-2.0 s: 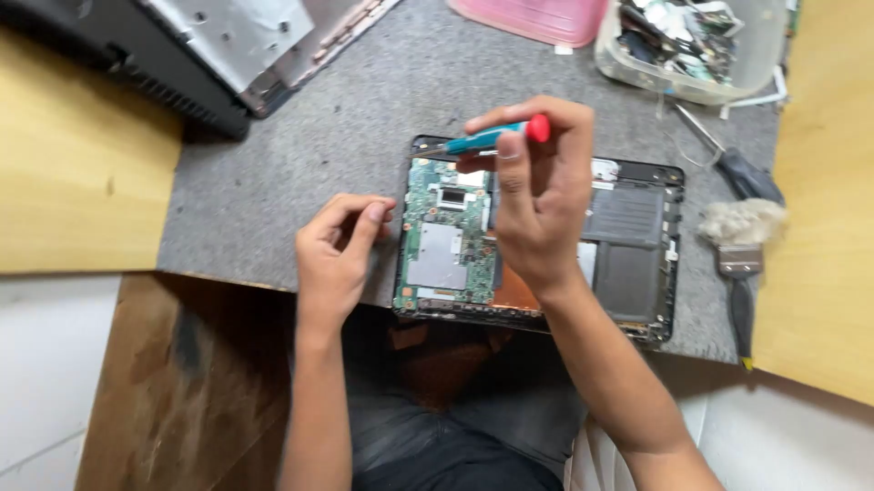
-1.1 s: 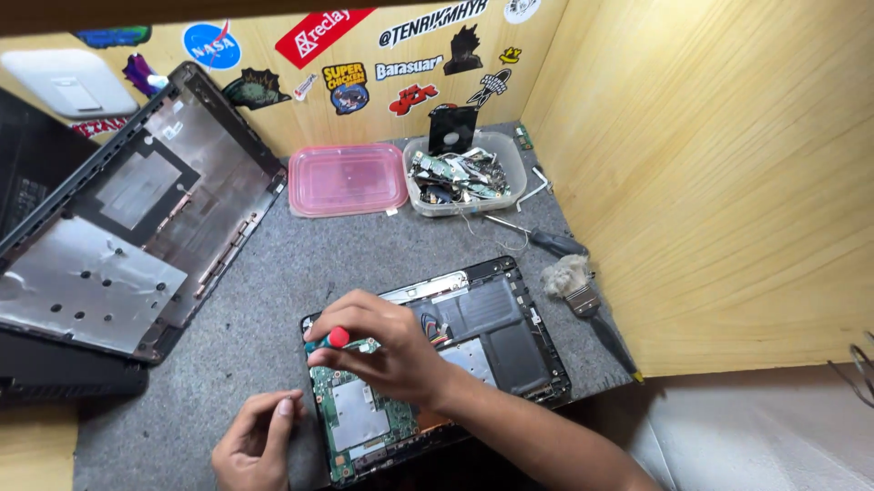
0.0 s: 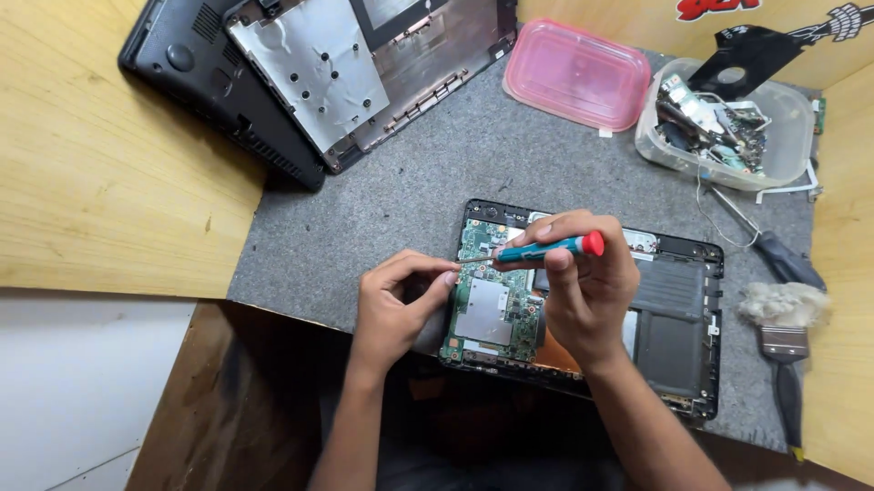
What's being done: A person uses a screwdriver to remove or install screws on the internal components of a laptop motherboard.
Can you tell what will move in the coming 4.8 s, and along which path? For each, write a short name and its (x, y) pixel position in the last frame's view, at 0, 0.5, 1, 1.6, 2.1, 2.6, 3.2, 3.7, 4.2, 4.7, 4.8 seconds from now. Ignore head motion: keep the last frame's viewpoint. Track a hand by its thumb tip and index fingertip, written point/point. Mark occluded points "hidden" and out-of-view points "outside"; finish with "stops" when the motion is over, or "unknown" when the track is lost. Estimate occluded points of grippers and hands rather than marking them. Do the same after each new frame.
teal precision screwdriver with red cap: (533, 252) (519, 258) (516, 257) (514, 262) (510, 262) (505, 264) (512, 262) stops
right hand: (569, 248)/(554, 236) (536, 252)/(530, 239) (530, 251)/(526, 239) (522, 263)/(524, 246) (512, 259)/(515, 244) (499, 261)/(508, 248) (511, 256)/(515, 246) (514, 254)/(519, 245) (495, 258)/(512, 249) (508, 257)/(518, 248) (508, 256)/(519, 244)

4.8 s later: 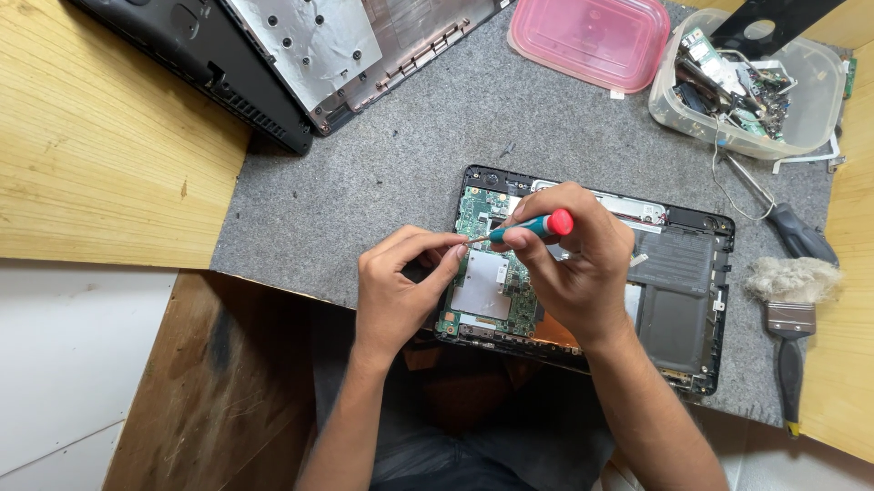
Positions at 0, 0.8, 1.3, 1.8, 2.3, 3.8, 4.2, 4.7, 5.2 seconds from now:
teal precision screwdriver with red cap: (520, 230) (524, 232) (523, 225) (525, 223) (526, 212) (513, 229) (522, 229) (536, 221) (607, 128)
left hand: (463, 246)/(466, 239) (463, 255)/(467, 250) (457, 247)/(462, 246) (453, 247)/(459, 246) (464, 250)/(466, 249) (459, 249)/(453, 240) (463, 255)/(452, 235) (461, 269)/(451, 222) (454, 251)/(454, 234)
right hand: (513, 226)/(525, 213) (504, 232)/(516, 226) (504, 223)/(520, 222) (510, 219)/(510, 218) (505, 221)/(504, 204) (498, 227)/(510, 214) (513, 223)/(528, 218) (533, 197)/(547, 207) (595, 106)/(608, 117)

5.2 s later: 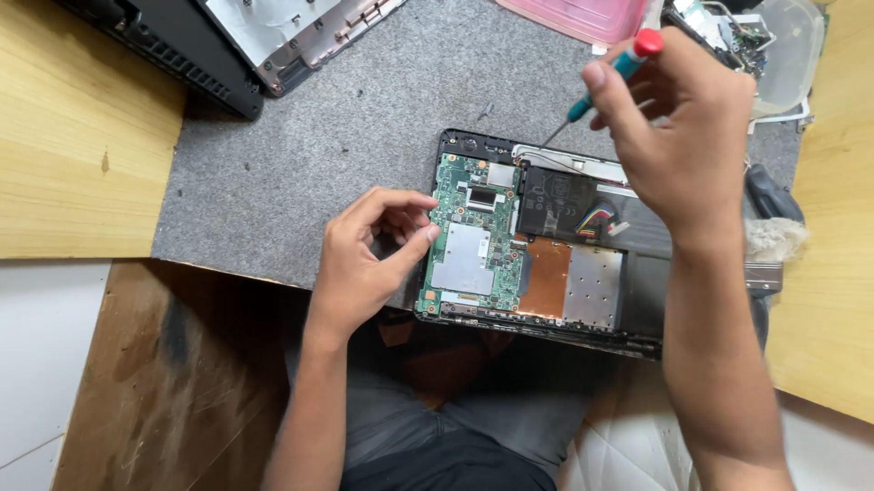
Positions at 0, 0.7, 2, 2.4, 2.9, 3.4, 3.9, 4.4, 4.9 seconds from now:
teal precision screwdriver with red cap: (601, 86) (589, 101) (530, 171) (524, 179) (519, 184) (521, 185) (511, 201) (511, 197) (513, 192)
left hand: (434, 228)/(433, 209) (433, 229)/(431, 207) (455, 242)/(459, 217) (457, 238)/(458, 221) (448, 231)/(457, 207) stops
right hand: (588, 60)/(602, 73) (582, 80)/(589, 96) (523, 166)/(521, 158) (516, 179)/(516, 174) (511, 186)/(511, 181) (517, 184)/(514, 183) (494, 213)/(506, 195) (501, 203)/(509, 188) (506, 195)/(512, 182)

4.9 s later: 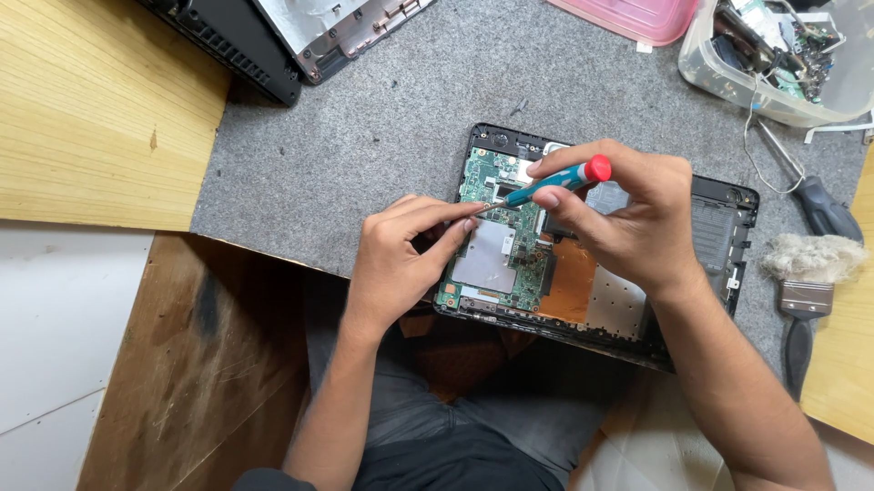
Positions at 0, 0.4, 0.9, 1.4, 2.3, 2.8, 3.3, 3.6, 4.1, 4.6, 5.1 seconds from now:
left hand: (475, 224)/(483, 205) (473, 223)/(482, 205) (474, 223)/(482, 205) (479, 230)/(481, 205) (464, 219)/(466, 202) (470, 218)/(471, 210) (461, 219)/(467, 222) (454, 217)/(460, 226) (450, 216)/(455, 229) (451, 214)/(457, 223) (452, 213)/(461, 218)
right hand: (535, 190)/(542, 178) (528, 201)/(539, 184) (531, 197)/(538, 180) (525, 193)/(532, 180) (549, 177)/(545, 168) (550, 176)/(547, 165) (552, 183)/(550, 167) (559, 198)/(556, 178) (552, 211)/(555, 188) (538, 218)/(545, 192) (544, 209)/(553, 187)

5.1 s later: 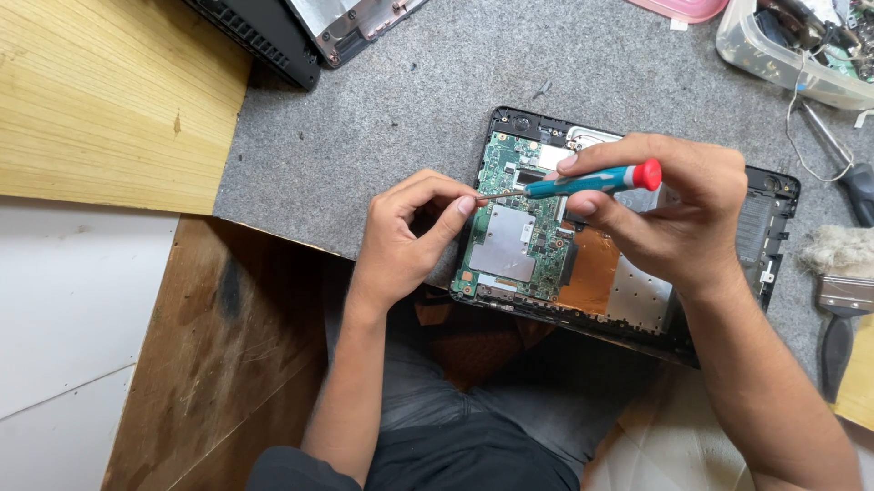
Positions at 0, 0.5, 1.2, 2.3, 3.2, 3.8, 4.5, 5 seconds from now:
teal precision screwdriver with red cap: (568, 185) (570, 183) (570, 182) (567, 185) (537, 182) (538, 179) (529, 184) (500, 165)
left hand: (471, 200)/(480, 205) (473, 200)/(480, 207) (473, 200)/(481, 205) (486, 215)/(492, 192) (449, 209)/(470, 165) (449, 209)/(471, 168) (450, 207)/(473, 172) (448, 207)/(467, 181)
right hand: (567, 196)/(577, 173) (572, 190)/(577, 169) (569, 189)/(577, 169) (561, 191)/(572, 174) (526, 180)/(535, 173) (529, 175)/(536, 172) (505, 203)/(521, 179) (484, 176)/(501, 158)

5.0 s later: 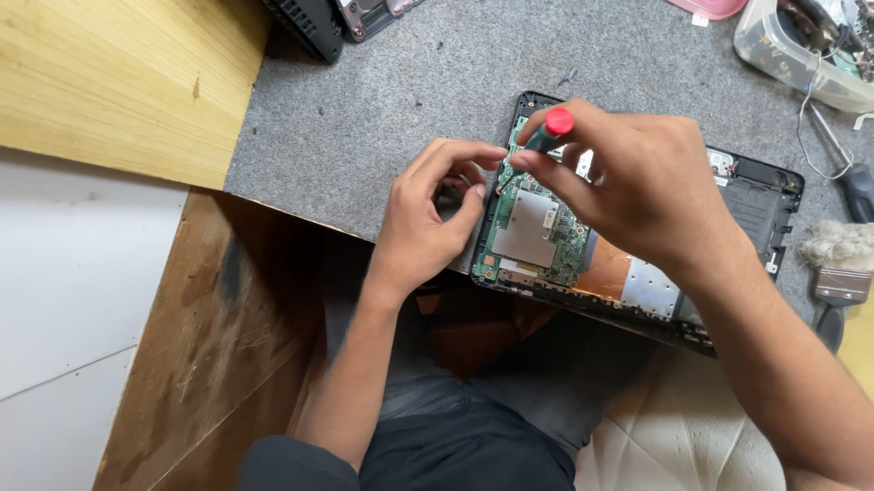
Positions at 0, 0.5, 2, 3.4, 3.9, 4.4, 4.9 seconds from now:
left hand: (479, 187)/(503, 161) (480, 189)/(498, 163) (485, 192)/(501, 167) (484, 233)/(492, 198) stops
right hand: (519, 156)/(538, 138) (532, 135)/(554, 140) (526, 138)/(550, 139) (525, 165)/(544, 157) (536, 155)/(548, 147) stops

